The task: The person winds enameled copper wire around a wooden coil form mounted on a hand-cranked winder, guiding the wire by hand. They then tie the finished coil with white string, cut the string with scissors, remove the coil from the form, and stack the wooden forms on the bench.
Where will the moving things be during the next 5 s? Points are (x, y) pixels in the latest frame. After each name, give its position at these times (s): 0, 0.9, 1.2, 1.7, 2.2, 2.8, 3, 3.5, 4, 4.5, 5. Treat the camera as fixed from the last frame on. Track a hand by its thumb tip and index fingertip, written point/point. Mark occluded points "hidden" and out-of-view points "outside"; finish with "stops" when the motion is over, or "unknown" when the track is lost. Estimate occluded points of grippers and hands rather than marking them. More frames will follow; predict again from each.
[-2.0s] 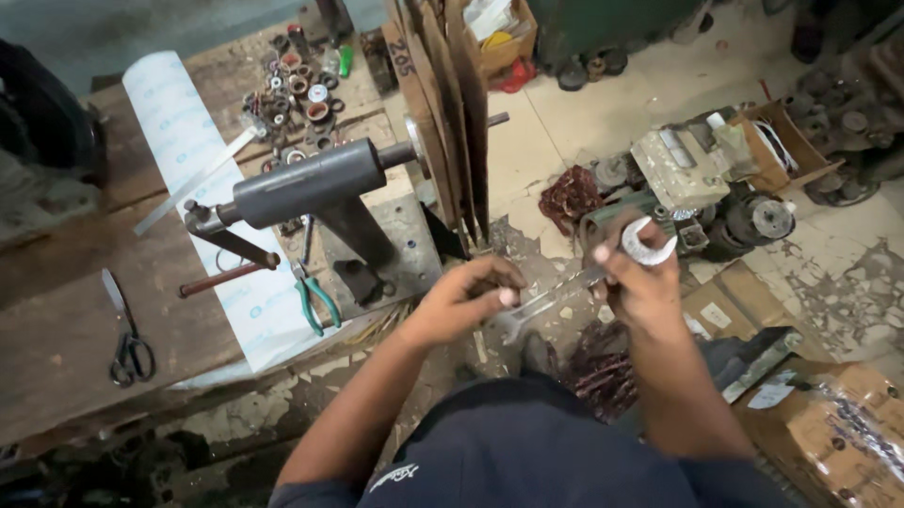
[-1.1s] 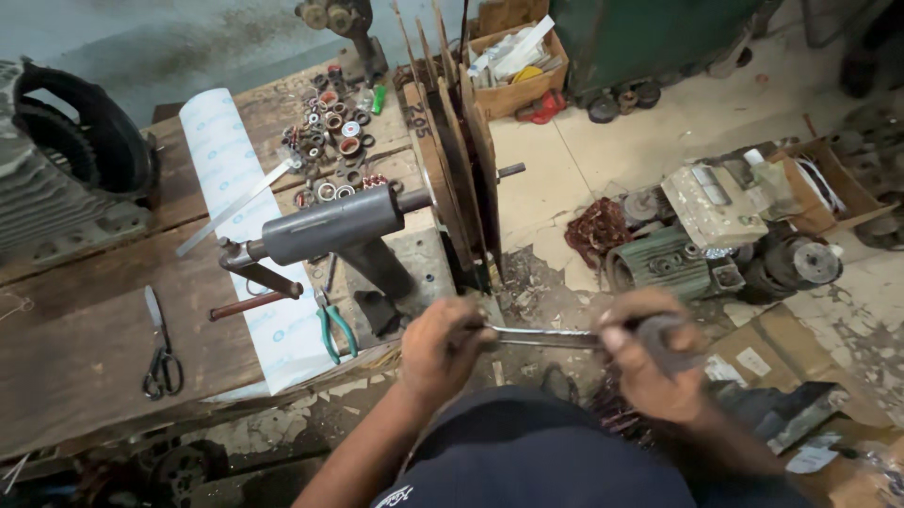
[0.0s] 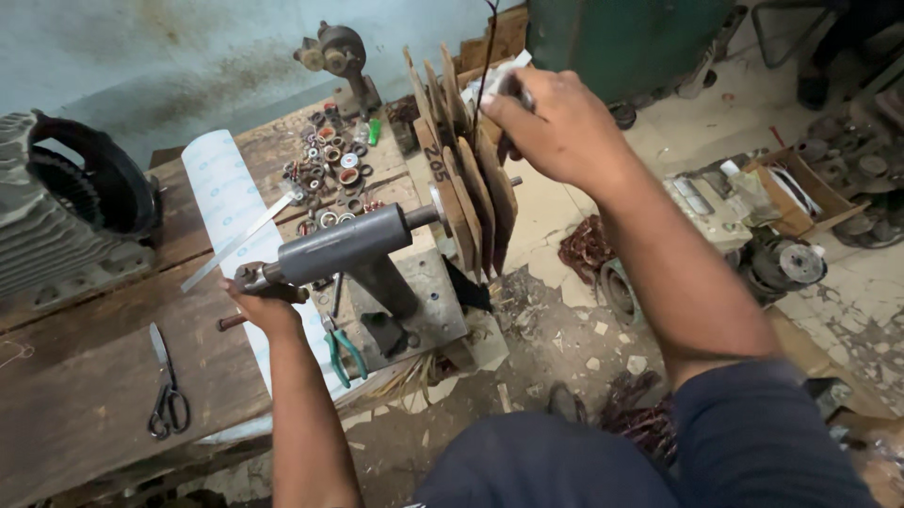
steel open-ended wrench: (508, 113) (496, 134) (536, 257) (539, 215) (541, 181) (519, 241) (530, 227) (569, 176) (529, 307) (422, 309) (421, 286)
left hand: (213, 279)/(258, 260) (209, 266)/(248, 250) (210, 272)/(248, 257) (207, 297)/(247, 269) (211, 297)/(242, 274) (213, 297)/(254, 274) (214, 291)/(255, 270) (227, 290)/(262, 271) (240, 288)/(272, 272) (247, 284)/(283, 270) (393, 329)/(361, 306)
right hand: (492, 104)/(501, 107) (494, 113)/(507, 90) (538, 268)/(546, 250) (502, 231)/(500, 208) (560, 171)/(580, 179) (521, 271)/(522, 237) (480, 166)/(475, 155) (600, 156)/(602, 151) (534, 313)/(543, 305) (440, 322)/(438, 291) (544, 257)/(545, 246)

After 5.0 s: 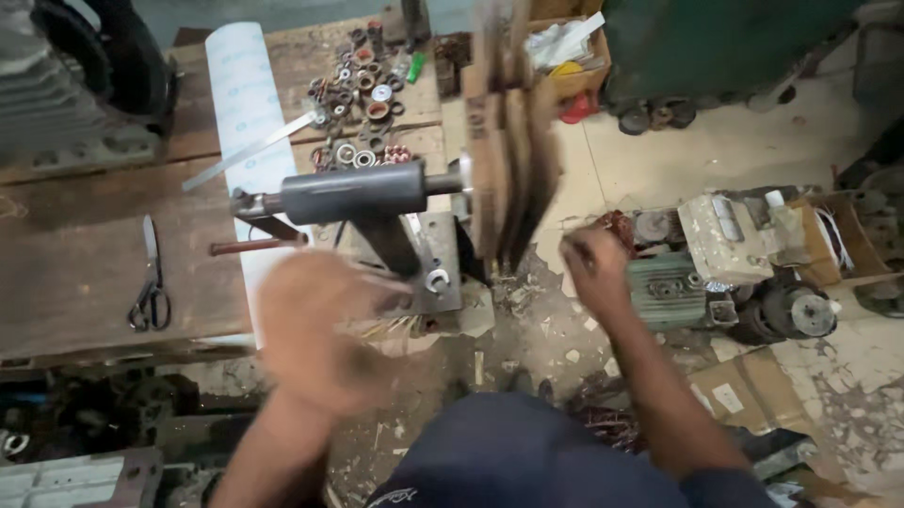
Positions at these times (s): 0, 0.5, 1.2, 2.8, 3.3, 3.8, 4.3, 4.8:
left hand: (386, 305)/(357, 273) (513, 258)/(519, 193) (516, 261)/(528, 198) (520, 252)/(521, 189) (517, 258)/(524, 196) (520, 256)/(523, 195) (444, 252)/(512, 192) (457, 251)/(514, 193)
right hand: (561, 251)/(565, 240) (523, 178)/(519, 165) (545, 211)/(538, 174) (544, 169)/(538, 165) (509, 188)/(506, 160) (516, 283)/(503, 280) (418, 326)/(405, 335) (427, 309)/(413, 313)

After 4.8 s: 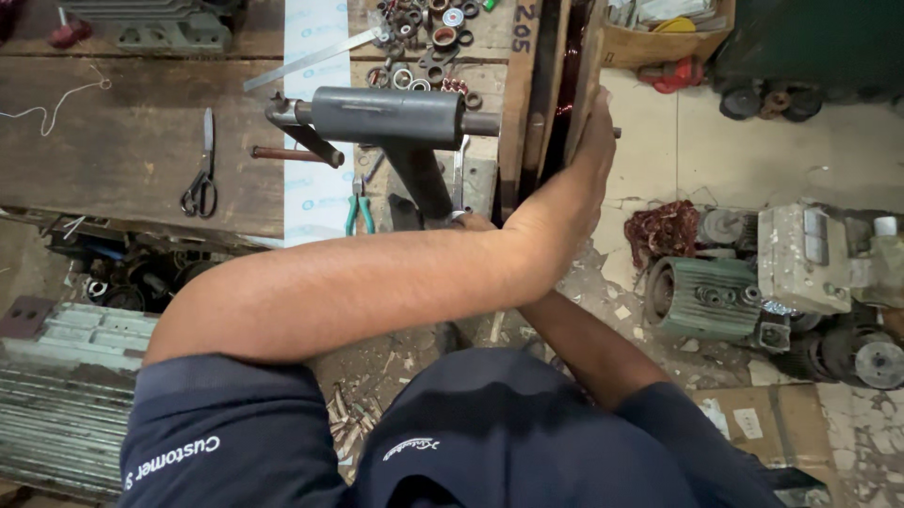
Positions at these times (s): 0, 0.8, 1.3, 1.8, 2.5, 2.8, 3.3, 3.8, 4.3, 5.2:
stack of wooden coil forms: (548, 92) (548, 92) (548, 92) (559, 50) (555, 79) (547, 71) (562, 85) (758, 122) (211, 247) (74, 238)
wooden form plate with red-striped block: (586, 82) (586, 82) (586, 82) (579, 47) (584, 87) (594, 82) (633, 82) (812, 135) (414, 293) (111, 207)
left hand: (483, 195)/(561, 145) (507, 199)/(563, 145) (558, 212)/(575, 147) (559, 209)/(569, 147) (544, 214)/(490, 174) (556, 221)/(508, 179) (582, 220)/(547, 175) (680, 277)/(642, 218) (357, 382)/(281, 310) (140, 247)/(127, 257)
right hand: (451, 253)/(437, 254) (453, 243)/(441, 239) (612, 119)/(608, 94) (565, 109)/(527, 37) (568, 108)/(539, 47) (566, 77)/(554, 19) (597, 49)/(575, 17) (811, 162)/(834, 108) (544, 272)/(569, 197) (105, 192)/(141, 179)

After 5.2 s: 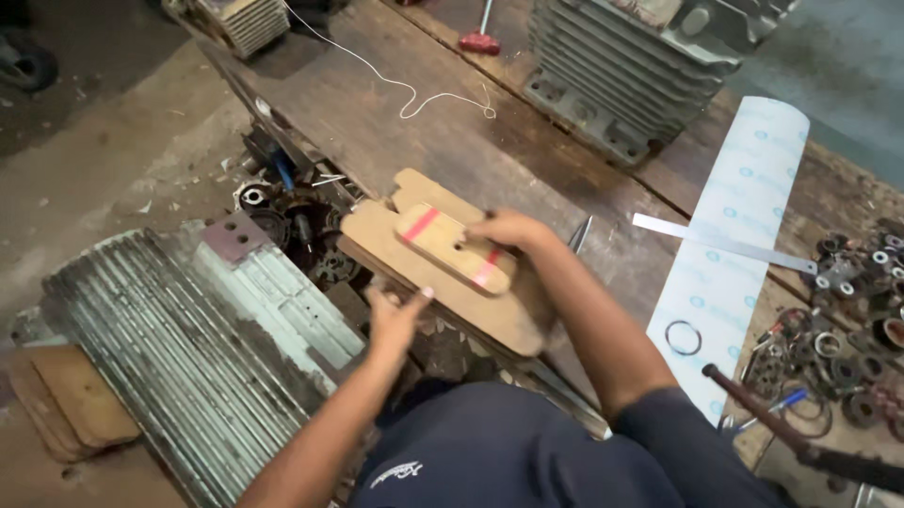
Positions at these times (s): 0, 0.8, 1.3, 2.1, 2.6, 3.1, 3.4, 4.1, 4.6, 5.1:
stack of wooden coil forms: (431, 289) (422, 228) (431, 251) (451, 252) stops
wooden form plate with red-striped block: (452, 254) (436, 203) (448, 231) (446, 215) (509, 244) (656, 355) (649, 339) stops
left hand: (428, 292)/(397, 279) (386, 224)/(390, 227) (340, 211)/(343, 219) (376, 182)/(377, 159) (444, 173)/(460, 145) (660, 280)/(686, 256) (455, 221)/(500, 189) (411, 231)/(466, 183) (404, 233)/(463, 185) (412, 228)/(461, 181)
right hand: (456, 236)/(470, 226) (441, 190)/(467, 185) (456, 222)/(486, 194) (512, 275)/(553, 277) (565, 347)/(603, 368) (638, 462)/(652, 506) (560, 371)/(587, 382) (468, 252)/(503, 221) (471, 248)/(503, 231) (474, 252)/(498, 245)

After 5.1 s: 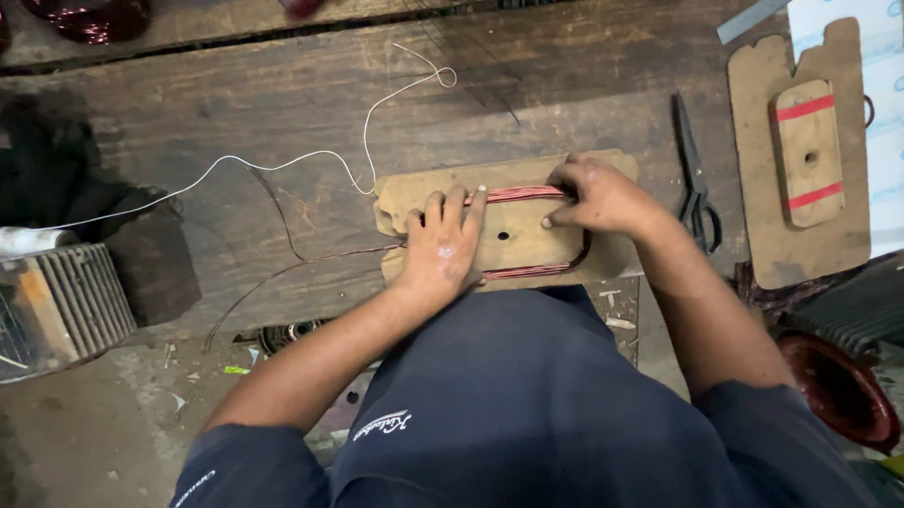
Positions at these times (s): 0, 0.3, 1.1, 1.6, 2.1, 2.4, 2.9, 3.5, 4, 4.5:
left hand: (475, 266)/(478, 185) (472, 259)/(478, 186) (466, 216)/(462, 179) (461, 205)/(464, 186) (464, 212)/(462, 189) (466, 209)/(467, 184) (470, 207)/(470, 183) (475, 207)/(475, 183) (489, 202)/(488, 182) (490, 192)/(481, 181)
right hand: (549, 223)/(554, 186) (549, 214)/(545, 186) (544, 209)/(540, 182) (549, 201)/(545, 177) (550, 200)/(540, 179) (548, 198)/(542, 178) (544, 198)/(543, 179) (509, 211)/(511, 176) (491, 168)/(495, 143) (396, 47)/(396, 21)

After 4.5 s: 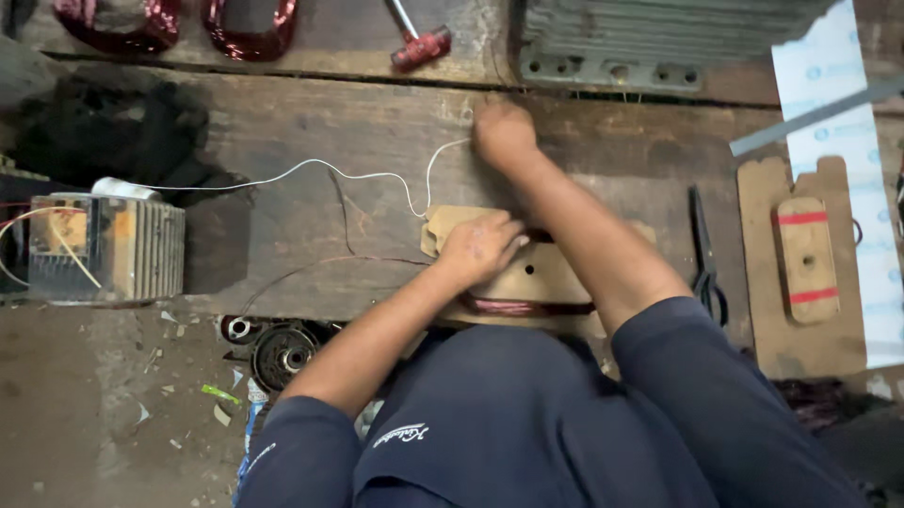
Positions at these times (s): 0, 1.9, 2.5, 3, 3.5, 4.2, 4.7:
white string: (353, 176) hidden (463, 157) (450, 162) (455, 161) (461, 158) (454, 159)

